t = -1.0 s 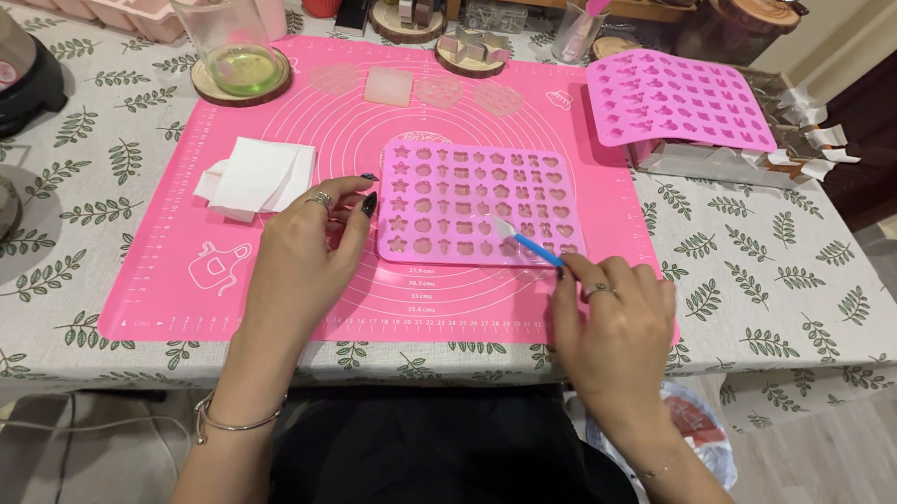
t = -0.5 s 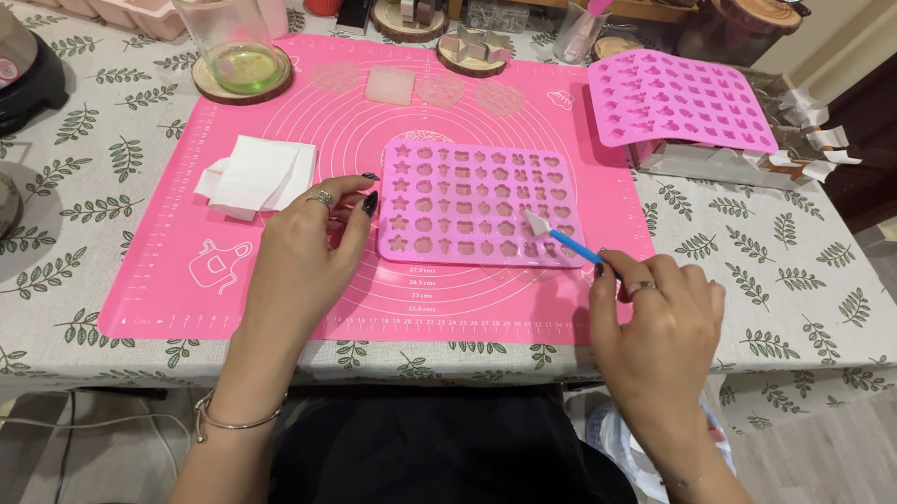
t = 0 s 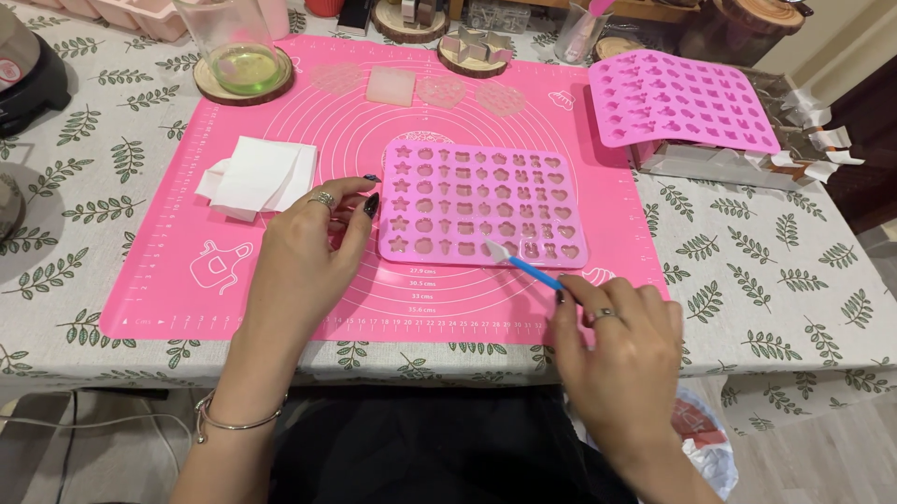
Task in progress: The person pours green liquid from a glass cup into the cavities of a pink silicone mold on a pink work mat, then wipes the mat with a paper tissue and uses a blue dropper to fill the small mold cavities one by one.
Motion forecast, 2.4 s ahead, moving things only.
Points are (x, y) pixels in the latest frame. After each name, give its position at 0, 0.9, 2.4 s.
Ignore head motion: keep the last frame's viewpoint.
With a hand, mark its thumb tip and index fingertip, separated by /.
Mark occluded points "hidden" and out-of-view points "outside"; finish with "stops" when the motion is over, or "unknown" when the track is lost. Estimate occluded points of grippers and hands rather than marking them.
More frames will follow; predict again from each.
small blue-handled silicone spatula: (527, 269) (586, 241) (473, 137)
right hand: (560, 302)/(563, 283) (623, 272)/(624, 247) (514, 142)/(502, 132)

